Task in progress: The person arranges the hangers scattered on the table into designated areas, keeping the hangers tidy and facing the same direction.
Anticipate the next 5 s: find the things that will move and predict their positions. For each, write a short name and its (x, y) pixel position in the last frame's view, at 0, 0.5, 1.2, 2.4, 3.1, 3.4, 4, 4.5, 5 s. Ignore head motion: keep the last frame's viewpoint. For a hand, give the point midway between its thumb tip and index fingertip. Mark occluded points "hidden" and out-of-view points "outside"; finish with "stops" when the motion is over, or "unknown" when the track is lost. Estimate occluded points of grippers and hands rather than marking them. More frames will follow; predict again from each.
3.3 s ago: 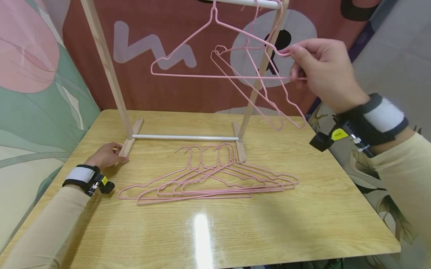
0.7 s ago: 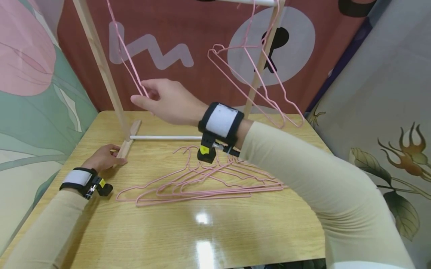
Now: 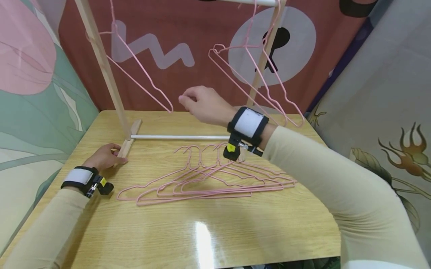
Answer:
pink wire hanger: (236, 175) (236, 175) (236, 175) (236, 175) (237, 172) (238, 172) (238, 168) (238, 158) (229, 142)
right hand: (183, 104) (216, 129) (236, 152) (248, 162) (246, 164) (246, 163) (247, 156) (248, 148) (234, 135)

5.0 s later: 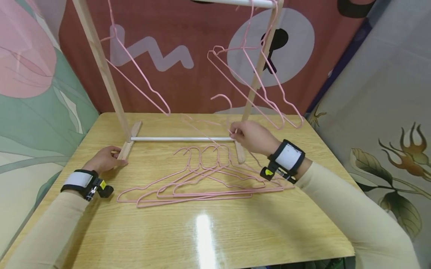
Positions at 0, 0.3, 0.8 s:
pink wire hanger: (227, 143) (217, 133) (214, 109)
right hand: (233, 136) (223, 127) (222, 102)

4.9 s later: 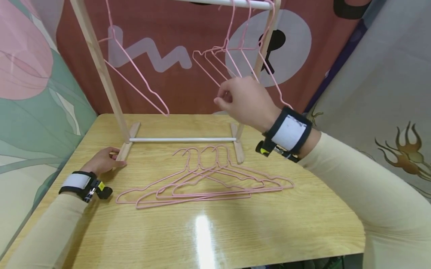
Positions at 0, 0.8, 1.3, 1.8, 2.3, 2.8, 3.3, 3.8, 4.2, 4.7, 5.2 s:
pink wire hanger: (228, 180) (228, 180) (228, 180) (228, 180) (228, 180) (229, 180) (229, 176) (231, 172) (231, 168) (228, 164) (226, 158)
right hand: (219, 101) (225, 145) (236, 160) (240, 164) (237, 166) (239, 165) (238, 161) (238, 157) (238, 152) (234, 149) (234, 145)

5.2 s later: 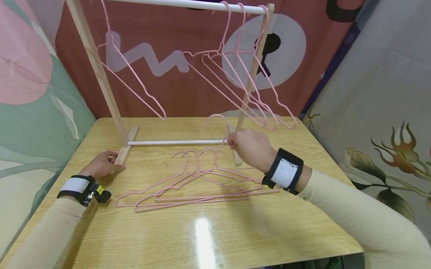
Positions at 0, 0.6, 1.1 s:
pink wire hanger: (224, 159) (224, 138) (223, 106)
right hand: (231, 146) (231, 125) (232, 91)

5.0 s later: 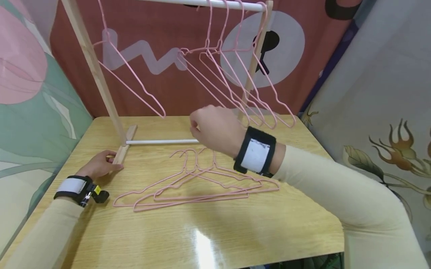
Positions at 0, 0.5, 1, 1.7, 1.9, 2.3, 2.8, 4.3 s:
pink wire hanger: (215, 182) (215, 182) (215, 182) (215, 182) (215, 182) (214, 182) (215, 179) (208, 165)
right hand: (195, 127) (214, 146) (224, 163) (226, 169) (224, 169) (223, 168) (225, 167) (214, 151)

